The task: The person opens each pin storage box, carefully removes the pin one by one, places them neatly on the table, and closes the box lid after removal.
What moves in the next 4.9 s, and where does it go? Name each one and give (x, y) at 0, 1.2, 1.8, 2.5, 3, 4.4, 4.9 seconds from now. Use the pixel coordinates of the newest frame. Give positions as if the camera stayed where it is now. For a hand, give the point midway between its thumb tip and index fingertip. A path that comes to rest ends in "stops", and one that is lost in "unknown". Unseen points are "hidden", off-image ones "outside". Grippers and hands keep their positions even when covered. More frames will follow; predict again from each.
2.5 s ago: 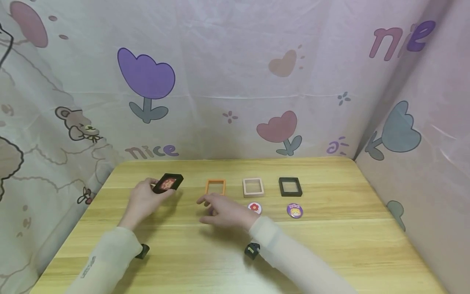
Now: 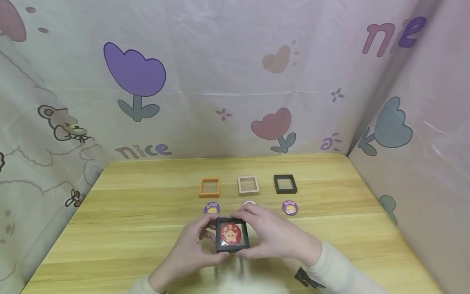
black square pin box: (232, 234) (231, 231) (230, 232) (228, 234) (228, 233) (228, 226) (227, 222)
red round pin with star: (231, 234) (229, 230) (229, 232) (228, 234) (229, 232) (227, 226) (227, 225)
left hand: (224, 239) (221, 236) (222, 238) (221, 239) (221, 239) (216, 232) (216, 229)
right hand: (229, 238) (224, 234) (224, 239) (225, 243) (227, 241) (216, 215) (218, 210)

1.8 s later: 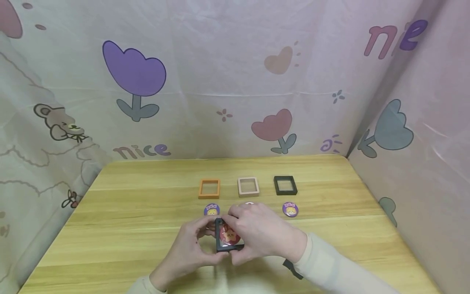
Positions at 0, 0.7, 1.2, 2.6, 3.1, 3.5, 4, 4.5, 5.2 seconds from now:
black square pin box: (231, 234) (229, 236) (229, 236) (229, 228) (228, 224) (227, 225) (227, 228) (228, 232) (222, 231)
left hand: (222, 241) (221, 242) (222, 242) (217, 234) (216, 231) (215, 230) (217, 234) (214, 228) (207, 223)
right hand: (225, 242) (226, 246) (228, 243) (217, 217) (219, 212) (220, 214) (218, 217) (219, 220) (212, 214)

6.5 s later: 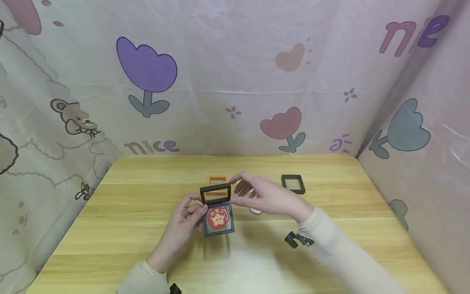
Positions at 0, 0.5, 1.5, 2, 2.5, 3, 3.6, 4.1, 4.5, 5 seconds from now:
black square pin box: (217, 211) (211, 204) (210, 202) (205, 200) (180, 195) (149, 182) (146, 182) (149, 183) (151, 184) (154, 184)
red round pin with star: (218, 217) (213, 211) (210, 211) (213, 209) (214, 203) (199, 203) (175, 208) stops
left hand: (200, 207) (193, 202) (193, 201) (188, 200) (160, 195) (130, 185) (127, 183) (128, 184) (131, 185) (134, 185)
right hand: (225, 195) (221, 209) (205, 215) (206, 213) (208, 206) (193, 207) (172, 212) (168, 214) (167, 211) (169, 205)

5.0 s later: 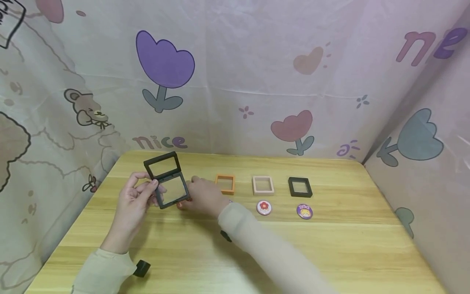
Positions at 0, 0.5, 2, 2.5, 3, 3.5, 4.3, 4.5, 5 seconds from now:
black square pin box: (167, 180) (186, 189) (226, 201) (228, 199) stops
left hand: (148, 180) (168, 186) (210, 193) (214, 200) (216, 200) (216, 201) (216, 197) stops
right hand: (178, 201) (200, 186) (230, 184) (231, 186) (231, 194) (232, 200) (233, 199) stops

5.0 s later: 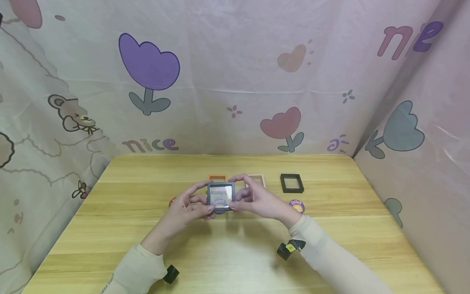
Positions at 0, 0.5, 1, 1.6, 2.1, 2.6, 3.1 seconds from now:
black square pin box: (221, 197) (220, 197) (222, 204) (219, 213) (218, 210) (198, 195) (176, 181)
left hand: (206, 196) (204, 196) (208, 202) (203, 204) (212, 212) (191, 199) (170, 183)
right hand: (224, 195) (223, 191) (226, 193) (222, 201) (220, 200) (222, 201) (233, 211)

